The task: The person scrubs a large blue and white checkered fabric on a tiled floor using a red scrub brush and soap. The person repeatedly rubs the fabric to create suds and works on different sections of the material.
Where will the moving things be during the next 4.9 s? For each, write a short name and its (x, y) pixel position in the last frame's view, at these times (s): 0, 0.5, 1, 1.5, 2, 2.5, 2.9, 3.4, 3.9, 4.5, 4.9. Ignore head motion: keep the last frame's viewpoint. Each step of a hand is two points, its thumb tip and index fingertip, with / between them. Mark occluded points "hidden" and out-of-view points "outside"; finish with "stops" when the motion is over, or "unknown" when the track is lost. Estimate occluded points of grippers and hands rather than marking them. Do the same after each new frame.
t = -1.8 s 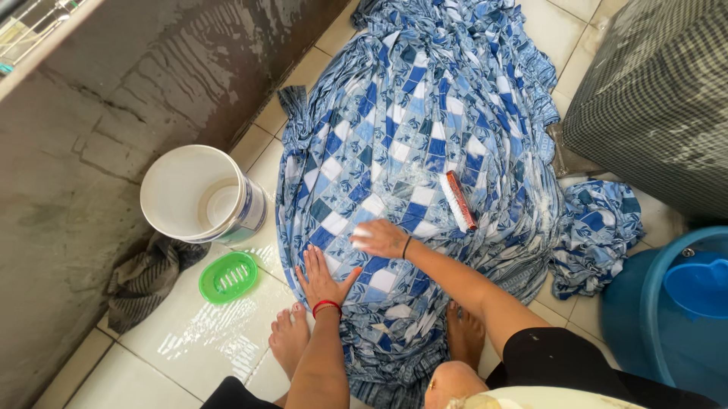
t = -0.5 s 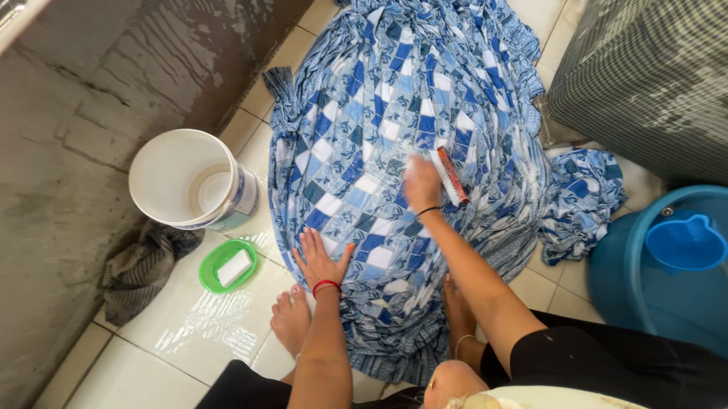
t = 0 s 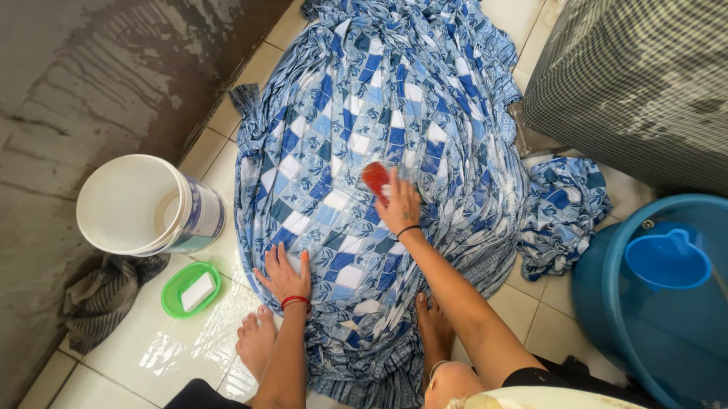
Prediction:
red scrub brush: (383, 186) (444, 123) (413, 126) (441, 138) (392, 146) (364, 165) (337, 243) (371, 169) (371, 119) (345, 132) (348, 168)
large blue and white checkered fabric: (381, 176) (395, 166) (387, 159) (381, 180) (384, 171) (383, 159) (385, 158) (380, 169) (393, 164) (391, 165) (384, 158)
left hand: (309, 249)/(281, 238) (341, 149)/(333, 130) (373, 237)/(369, 214) (359, 291)/(369, 273) (364, 295)/(374, 276) (370, 297)/(379, 278) (354, 273)/(346, 251) (380, 253)/(377, 230) (402, 283)/(407, 258) (404, 287)/(408, 261) (406, 290)/(409, 264)
right hand: (377, 199)/(390, 166) (430, 137)/(446, 105) (398, 155)/(415, 135) (419, 143)/(424, 132) (382, 145)/(388, 150) (358, 178)/(356, 162) (323, 235)/(331, 226) (364, 191)/(352, 165) (343, 136)/(342, 107) (322, 157)/(325, 131) (328, 189)/(321, 164)

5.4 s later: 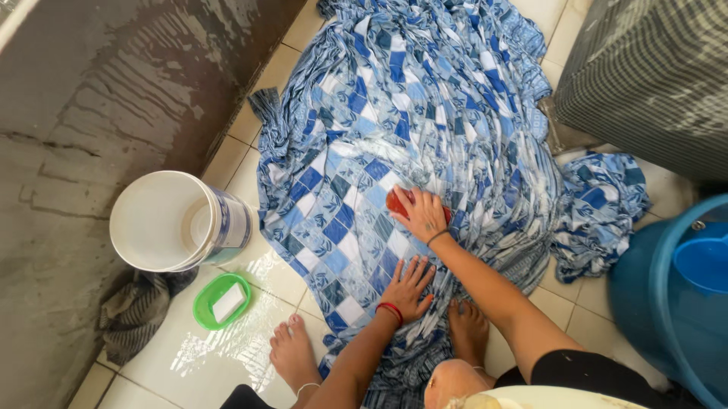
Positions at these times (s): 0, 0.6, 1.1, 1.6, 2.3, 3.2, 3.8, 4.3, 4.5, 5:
red scrub brush: (415, 206) (395, 187) (411, 210) (434, 248) (424, 179) (348, 179) (296, 207) (313, 256) (286, 216) (324, 263)
large blue and white checkered fabric: (409, 176) (405, 177) (405, 174) (406, 176) (405, 170) (400, 171) (398, 172) (395, 165) (396, 173) (408, 193)
left hand: (432, 297)/(432, 268) (430, 285)/(436, 261) (434, 288)/(440, 268) (436, 298)/(441, 283) (439, 296)/(452, 277) (411, 343)/(415, 312) (419, 356)/(415, 311) (428, 359)/(422, 308) (416, 360)/(420, 316) (368, 313)/(362, 307)
right hand: (391, 209)/(396, 180) (374, 195)/(368, 178) (390, 218)/(381, 201) (402, 249)/(394, 234) (408, 188)/(405, 172) (322, 204)/(325, 177) (280, 239)/(273, 213) (300, 285)/(292, 260) (265, 249)/(263, 220) (314, 281)/(302, 258)

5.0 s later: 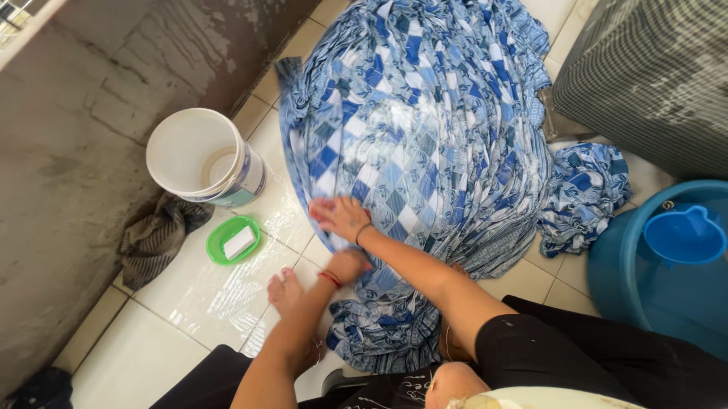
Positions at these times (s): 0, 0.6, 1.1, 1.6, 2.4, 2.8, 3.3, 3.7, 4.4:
red scrub brush: (334, 211) (426, 102) (382, 153) (477, 129) (447, 115) (366, 202) (395, 186) (386, 229) (385, 237)
large blue and white checkered fabric: (415, 159) (418, 151) (422, 149) (436, 147) (434, 156) (435, 139) (435, 154) (447, 157) (440, 142)
left hand: (370, 266)/(365, 261) (420, 301)/(408, 303) (417, 306)/(404, 308) (442, 268)/(434, 276) (389, 297)/(391, 284) (397, 295)/(396, 283) (359, 260)/(357, 250) (392, 274)/(395, 268) (410, 285)/(412, 281)
right hand: (324, 227)/(315, 204) (402, 109)/(409, 97) (370, 161)/(371, 153) (458, 136)/(469, 110) (421, 117)/(429, 112) (350, 199)/(354, 195) (377, 188)/(381, 157) (375, 239)/(370, 215) (362, 254)/(349, 233)

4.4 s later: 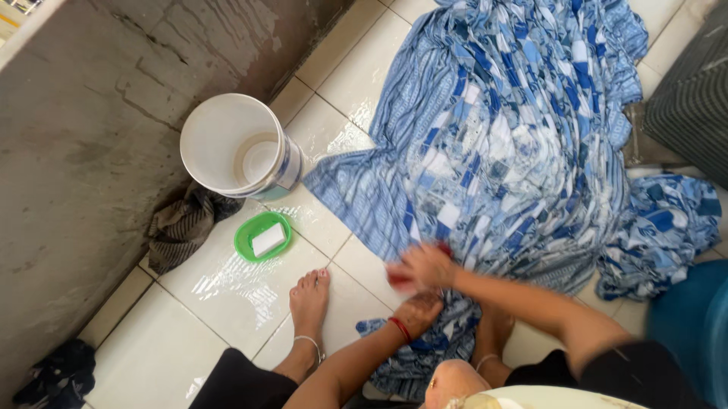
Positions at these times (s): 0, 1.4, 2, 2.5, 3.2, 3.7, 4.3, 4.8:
red scrub brush: (416, 266) (453, 245) (429, 133) (416, 141) (445, 240) (423, 216) (522, 151) (519, 130)
large blue and white checkered fabric: (495, 165) (499, 197) (497, 175) (509, 169) (487, 205) (476, 194) (468, 180) (476, 187)
left hand: (434, 314)/(437, 309) (391, 299)/(392, 284) (389, 319)/(392, 301) (396, 325)/(398, 309) (326, 222)/(331, 209) (379, 233)/(367, 215) (351, 242)/(338, 222) (361, 258)/(346, 238)
right hand: (389, 279)/(379, 254) (425, 247)/(433, 218) (405, 137)/(405, 124) (395, 144)/(398, 133) (429, 243)/(446, 214) (411, 222)/(429, 199) (508, 146)/(519, 156) (501, 123)/(513, 104)

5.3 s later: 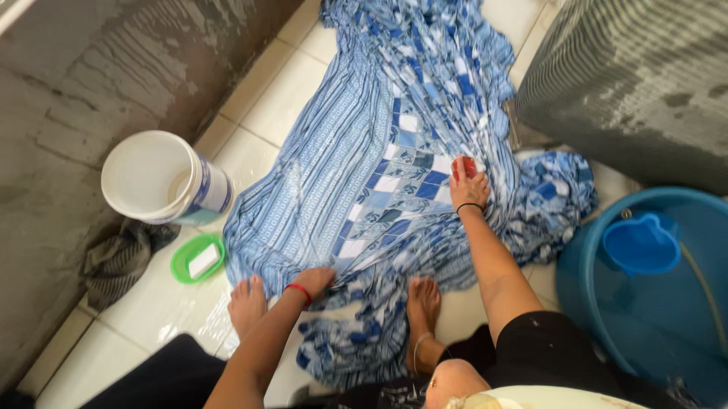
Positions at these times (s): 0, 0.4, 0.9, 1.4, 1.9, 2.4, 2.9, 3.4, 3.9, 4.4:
red scrub brush: (465, 175) (423, 197) (401, 123) (344, 175) (299, 270) (336, 124) (338, 171) (339, 167) (307, 145) (314, 181)
large blue and white checkered fabric: (387, 182) (396, 201) (391, 178) (396, 170) (399, 161) (395, 155) (393, 173) (391, 172) (402, 155) (407, 159)
left hand: (330, 286)/(331, 282) (351, 294)/(353, 280) (343, 307)/(356, 289) (351, 307)/(358, 281) (291, 279)/(261, 273) (290, 276)/(268, 268) (281, 240)/(263, 234) (261, 240)/(251, 236) (319, 293)/(309, 297) (329, 233)/(322, 238)
right hand: (447, 179)/(459, 155) (413, 201)/(419, 190) (387, 125)/(388, 108) (332, 177)/(355, 189) (285, 280)/(271, 268) (329, 131)/(332, 111) (326, 175)/(330, 147) (324, 171)/(329, 144) (291, 148)/(305, 150) (300, 190)/(319, 186)

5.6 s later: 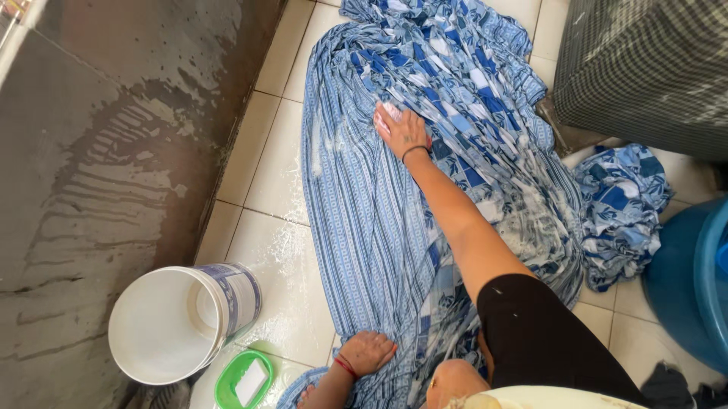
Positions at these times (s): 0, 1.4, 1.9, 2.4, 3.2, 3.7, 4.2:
red scrub brush: (396, 123) (372, 304) (495, 196) (543, 213) (377, 305) (384, 279) (467, 163)
large blue and white checkered fabric: (438, 204) (431, 208) (417, 216) (425, 225) (427, 213) (417, 214) (426, 219)
left hand: (394, 347)/(383, 347) (358, 329)/(346, 330) (343, 339)/(332, 344) (340, 338)/(327, 344) (374, 361)/(373, 356) (372, 370)/(372, 364) (382, 374)/(380, 368)
right hand: (375, 124)/(374, 104) (350, 308)/(346, 291) (468, 200)/(481, 189) (515, 210)/(531, 192) (367, 299)/(364, 289) (376, 276)/(386, 282) (448, 171)/(454, 146)

